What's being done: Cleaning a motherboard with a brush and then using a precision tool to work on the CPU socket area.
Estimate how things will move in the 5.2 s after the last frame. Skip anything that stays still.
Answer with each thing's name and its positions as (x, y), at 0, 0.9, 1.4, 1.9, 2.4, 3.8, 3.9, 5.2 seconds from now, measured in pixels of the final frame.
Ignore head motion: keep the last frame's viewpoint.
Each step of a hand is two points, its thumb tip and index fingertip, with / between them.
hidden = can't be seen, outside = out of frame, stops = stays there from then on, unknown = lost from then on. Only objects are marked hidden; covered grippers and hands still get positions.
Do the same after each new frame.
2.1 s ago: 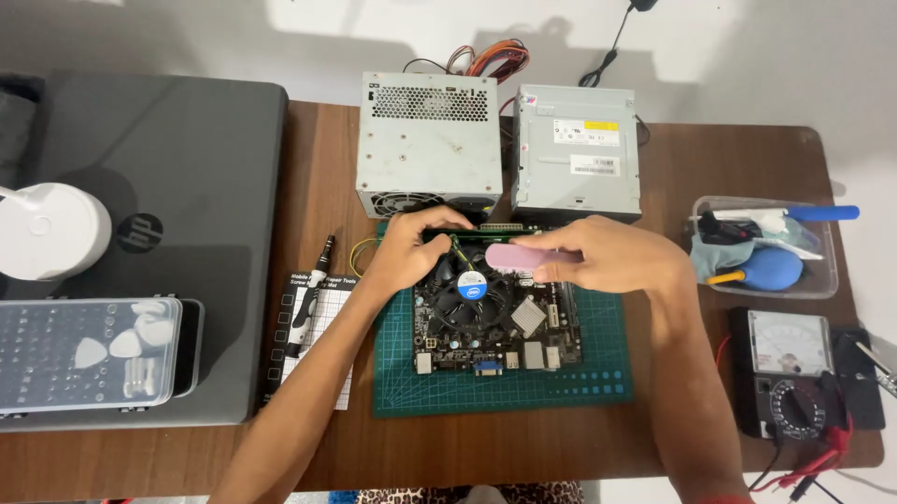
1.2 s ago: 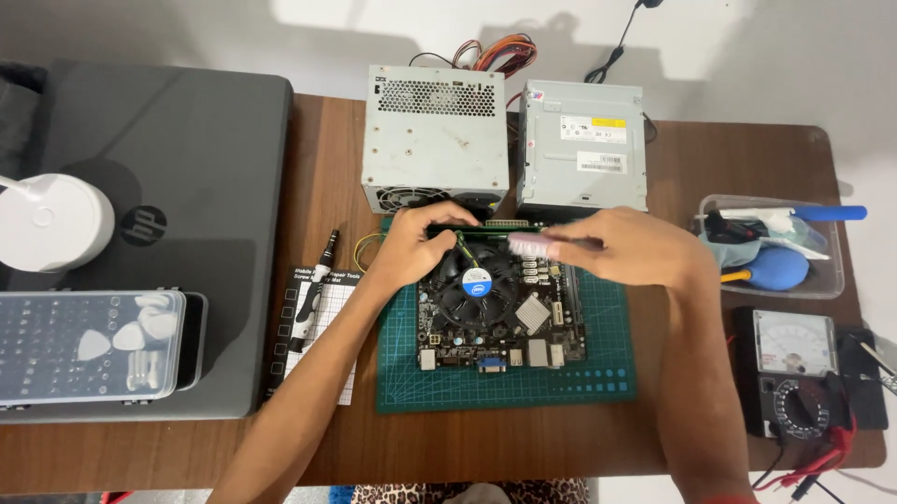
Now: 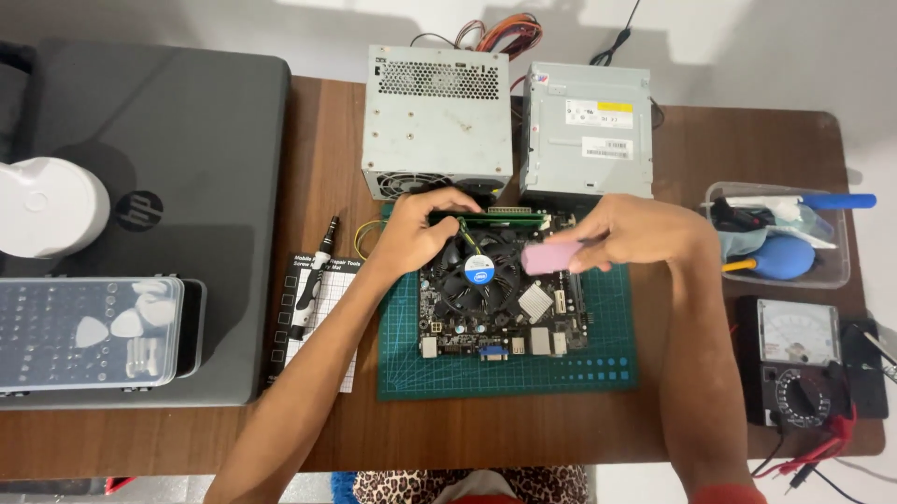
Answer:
pink cleaning brush: (563, 255) (556, 290) (554, 293) (552, 286) (557, 273) (566, 253) (563, 247) (557, 242)
right hand: (576, 264)/(553, 245) (572, 300)/(546, 282) (569, 299)/(545, 281) (567, 292)/(547, 274) (573, 284)/(550, 261) (590, 258)/(574, 263) (583, 247)/(564, 233) (572, 242)/(585, 264)

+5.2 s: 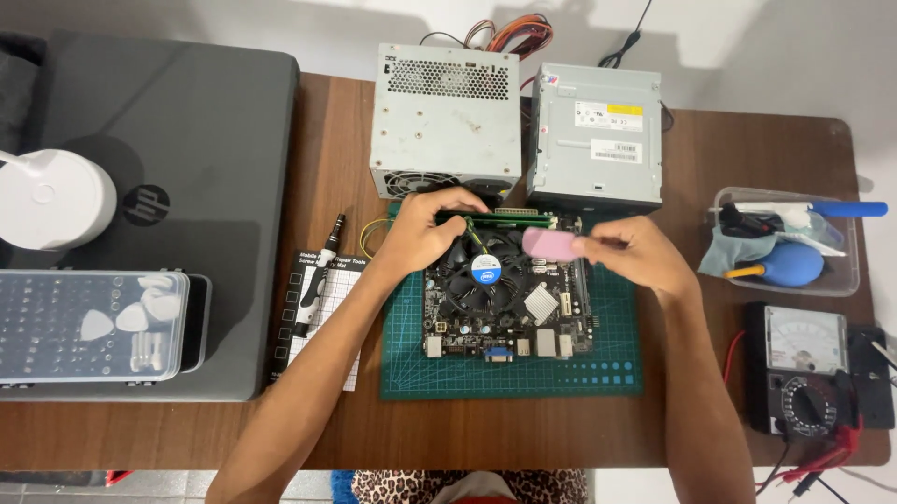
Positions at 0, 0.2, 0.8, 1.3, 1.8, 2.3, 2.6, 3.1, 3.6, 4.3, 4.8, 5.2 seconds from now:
pink cleaning brush: (563, 246) (560, 247) (559, 249) (561, 243) (564, 245) (565, 269) (567, 272) (527, 247) (516, 239) (515, 224) (481, 264) (512, 240)
left hand: (456, 222)/(490, 208) (457, 225)/(488, 213) (468, 213)/(489, 213) (467, 211)/(488, 213) (465, 208)/(490, 212) (468, 211)/(489, 211) (468, 210)/(491, 212) (473, 211)/(487, 211) (465, 200)/(486, 208) stops
right hand: (578, 247)/(591, 269) (572, 244)/(590, 268) (580, 224)/(598, 253) (586, 224)/(603, 250) (588, 226)/(606, 252) (581, 246)/(599, 267) (587, 244)/(603, 269) (544, 255)/(534, 252) (537, 235)/(528, 246) (536, 217)/(534, 225) (499, 256)/(505, 260) (529, 230)/(547, 242)

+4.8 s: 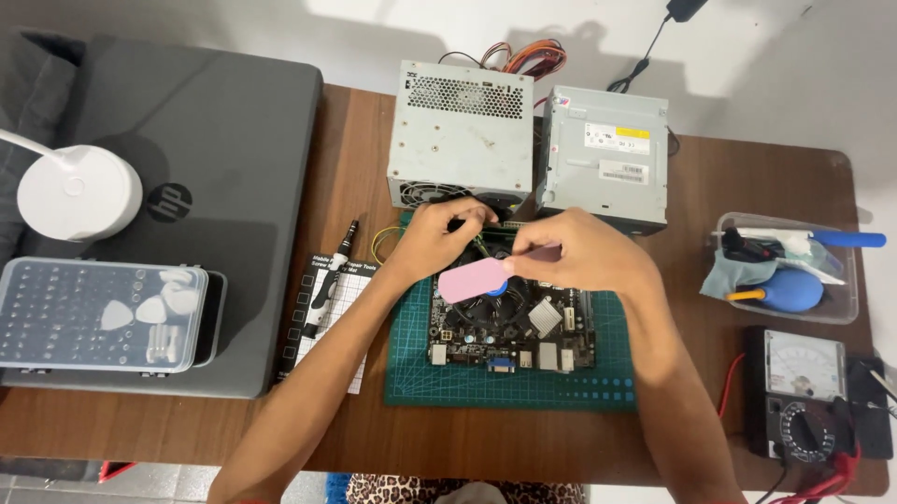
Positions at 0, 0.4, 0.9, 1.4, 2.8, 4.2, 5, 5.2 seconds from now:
pink cleaning brush: (491, 273) (521, 251) (533, 246) (538, 237) (520, 253) (529, 221) (539, 227) (539, 228)
left hand: (483, 211)/(496, 221) (482, 213)/(493, 222) (480, 213)/(496, 222) (472, 213)/(493, 219) (485, 216)/(497, 220) (466, 229)/(491, 223) (470, 231)/(485, 227) (473, 233)/(485, 226)
right hand: (508, 265)/(514, 270) (539, 242)/(555, 255) (547, 260)/(559, 260) (566, 254)/(556, 240) (529, 268)/(575, 270) (544, 225)/(586, 246) (547, 228)/(600, 253) (550, 228)/(601, 254)

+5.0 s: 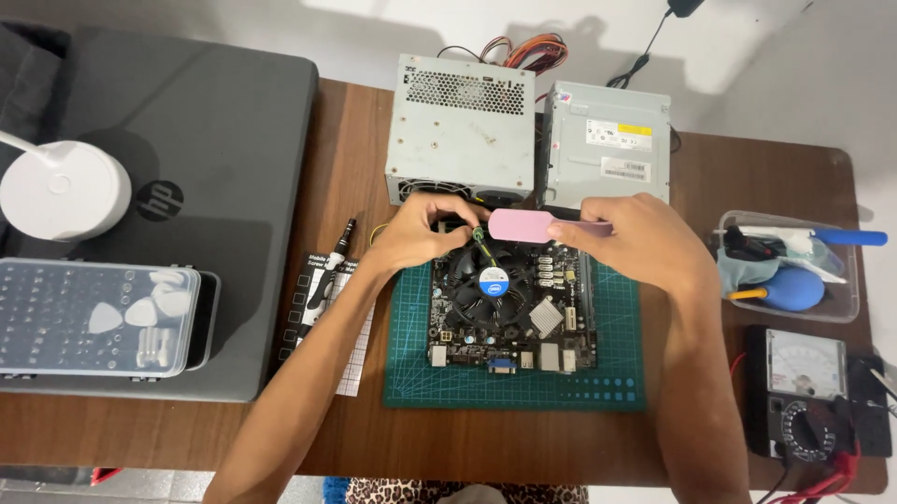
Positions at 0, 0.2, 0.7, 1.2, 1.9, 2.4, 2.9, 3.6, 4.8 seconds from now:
pink cleaning brush: (541, 227) (542, 228) (544, 229) (546, 232) (527, 267) (532, 257) (519, 252) (522, 260) (520, 265)
left hand: (471, 231)/(485, 226) (473, 233)/(486, 226) (477, 237)/(483, 234) (477, 233)/(490, 224) (476, 232)/(489, 228) (480, 235)/(489, 232) (477, 231)/(491, 232) (488, 228)/(493, 230) (481, 224)/(491, 232)
right hand: (549, 228)/(604, 253) (553, 228)/(604, 255) (554, 228)/(607, 255) (561, 228)/(611, 254) (542, 259)/(579, 276) (549, 255)/(575, 271) (549, 254)/(531, 252) (535, 257)/(550, 270) (523, 271)/(535, 277)

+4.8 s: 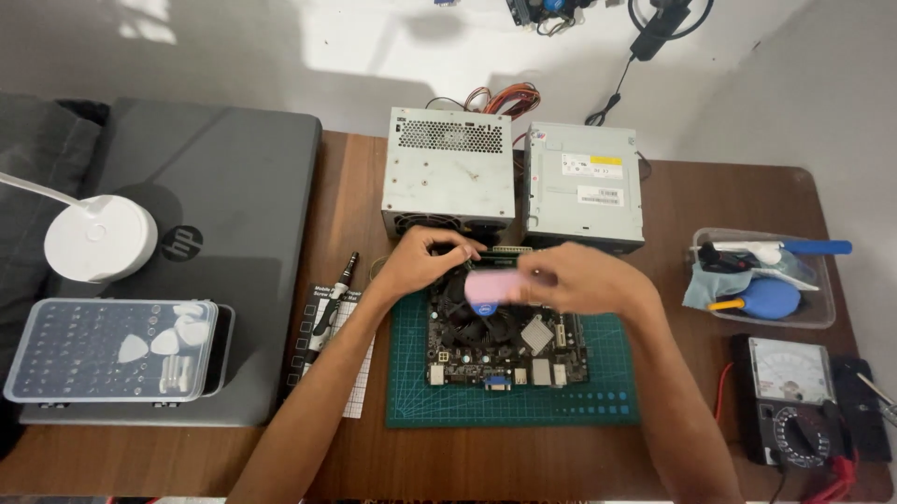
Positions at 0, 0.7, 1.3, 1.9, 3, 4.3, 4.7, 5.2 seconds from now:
pink cleaning brush: (507, 286) (502, 295) (497, 285) (506, 288) (654, 263) (750, 290) (723, 273) hidden
left hand: (470, 250)/(479, 257) (473, 249)/(480, 257) (475, 251)/(481, 258) (482, 247)/(489, 250) (666, 303)/(655, 257) (732, 294)/(725, 293) (716, 252)/(733, 246) (691, 268)/(711, 255)
right hand: (510, 290)/(523, 296) (517, 300)/(539, 301) (520, 289)/(528, 295) (529, 290)/(549, 299) (679, 310)/(689, 277) (748, 311)/(757, 284) (767, 261)/(773, 251) (718, 272)/(742, 265)

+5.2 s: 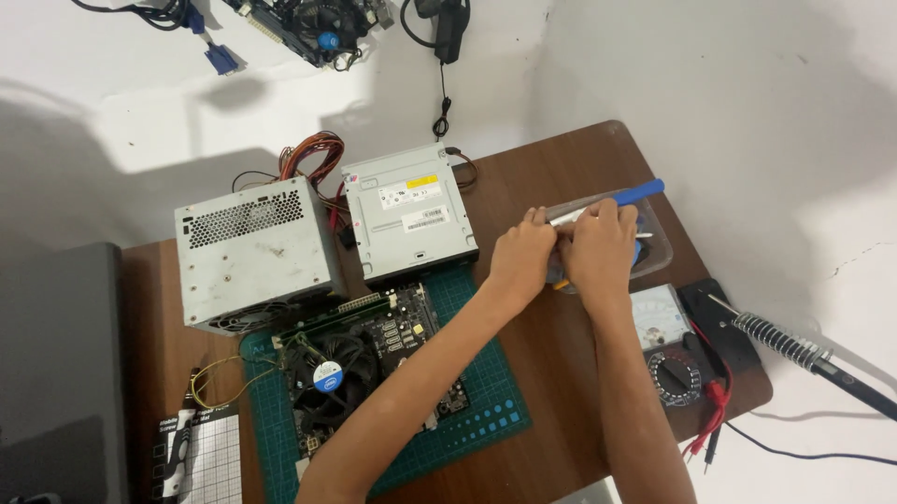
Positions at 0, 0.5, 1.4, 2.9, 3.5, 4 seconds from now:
black pen-like detail brush: hidden hidden (503, 264) (408, 293) (399, 303) (408, 297)
left hand: (532, 255)/(546, 236) (537, 258)/(551, 234) (460, 269)/(474, 278) (303, 323)/(309, 327) (278, 323)/(297, 339) (261, 327)/(295, 334)
right hand: (564, 246)/(581, 232) (577, 240)/(566, 224) (488, 277)/(468, 250) (408, 255)/(407, 283) (399, 264)/(392, 298) (402, 266)/(398, 299)

